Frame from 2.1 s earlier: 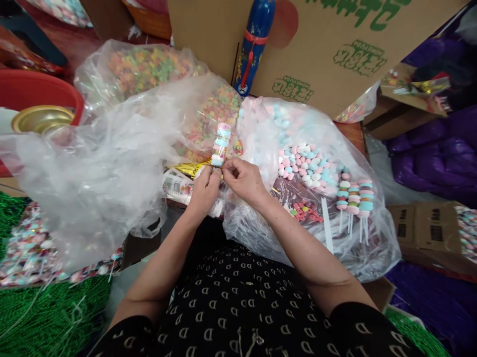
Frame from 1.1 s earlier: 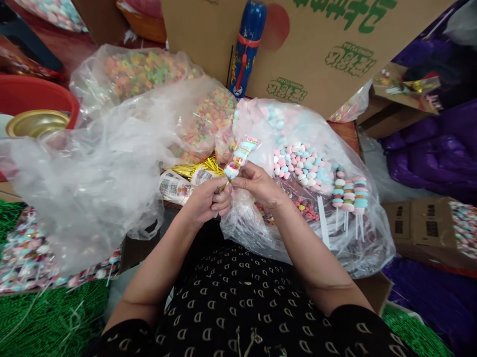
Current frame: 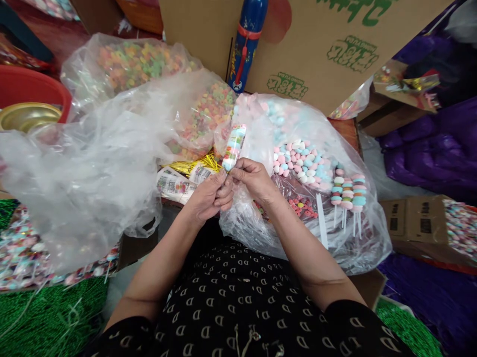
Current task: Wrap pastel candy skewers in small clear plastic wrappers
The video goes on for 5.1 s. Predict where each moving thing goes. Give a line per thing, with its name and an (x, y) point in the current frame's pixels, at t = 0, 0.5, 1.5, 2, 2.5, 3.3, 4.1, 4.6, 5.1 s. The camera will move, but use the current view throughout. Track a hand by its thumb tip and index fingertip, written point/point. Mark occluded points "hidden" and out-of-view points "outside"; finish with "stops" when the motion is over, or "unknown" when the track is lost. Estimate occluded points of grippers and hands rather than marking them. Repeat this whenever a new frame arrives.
wrapped pastel candy skewer: (234, 149) (227, 147) (232, 146) (229, 146) (232, 149) (233, 148) (254, 161) (279, 193) (271, 212)
left hand: (230, 161)/(227, 185) (224, 158)/(225, 182) (232, 165)/(227, 179) (225, 165)/(224, 182) (234, 172)/(225, 181) (229, 176)/(226, 182) (242, 183)/(242, 181) (287, 192)/(276, 204) (279, 164)/(263, 194)
right hand: (227, 169)/(234, 175) (228, 167)/(231, 173) (232, 168)/(230, 171) (234, 173)/(224, 166) (232, 171)/(228, 174) (228, 168)/(232, 176) (246, 173)/(250, 182) (285, 170)/(287, 175) (287, 180)/(287, 185)

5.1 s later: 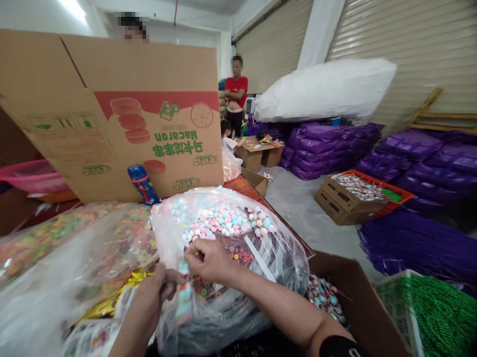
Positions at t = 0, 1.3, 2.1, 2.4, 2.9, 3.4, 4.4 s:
wrapped pastel candy skewer: (183, 295) (341, 290) hidden hidden hidden hidden hidden
left hand: (164, 255)/(176, 281) (158, 277)/(162, 268) (138, 305)/(140, 300) (145, 293)/(145, 289) (134, 286)/(138, 288) (109, 285)/(107, 293) (172, 283)/(172, 287)
right hand: (187, 256)/(188, 261) (333, 264)/(334, 267) (199, 285)/(189, 289) (186, 291)/(177, 297) (144, 307)/(135, 304) (145, 277)/(147, 275) (186, 267)/(192, 275)

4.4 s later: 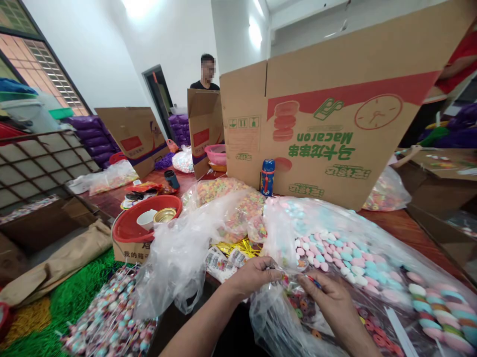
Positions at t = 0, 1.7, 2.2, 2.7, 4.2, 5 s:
pastel candy skewer: (458, 315) (458, 315) (463, 317) (412, 318) (357, 330) (335, 312)
small clear printed wrapper: (292, 275) (337, 312) (321, 279) (316, 282) (336, 305) (323, 288)
left hand: (287, 277)/(277, 278) (329, 302)/(316, 315) (312, 269)/(300, 286) (306, 265)/(294, 285) (325, 287)/(315, 285) (332, 282)/(328, 278)
right hand: (298, 274)/(296, 285) (361, 312)/(355, 325) outside outside outside (364, 355)/outside

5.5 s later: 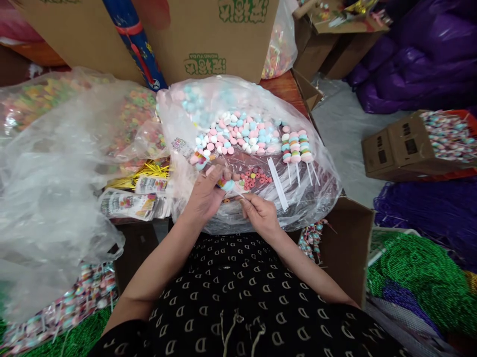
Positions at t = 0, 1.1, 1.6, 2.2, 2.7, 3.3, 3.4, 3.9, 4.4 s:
pastel candy skewer: (226, 182) (218, 177) (218, 178) (226, 169) (226, 172) (219, 173) (218, 173) (225, 182) (207, 172)
small clear printed wrapper: (211, 168) (211, 170) (210, 169) (219, 162) (216, 163) (210, 164) (210, 165) (228, 175) (224, 164)
left hand: (225, 164)/(224, 167) (235, 174)/(233, 172) (231, 168)/(227, 180) (233, 181)/(233, 187) (237, 186)/(233, 193) (232, 172)/(237, 177) (235, 173)/(239, 180) (241, 195)/(236, 211) (220, 181)/(221, 180)
right hand: (237, 200)/(232, 201) (235, 195)/(232, 202) (233, 193)/(230, 201) (241, 191)/(236, 179) (242, 189)/(234, 174) (238, 193)/(227, 180) (236, 194)/(225, 182) (243, 176)/(233, 165) (210, 172)/(213, 158)

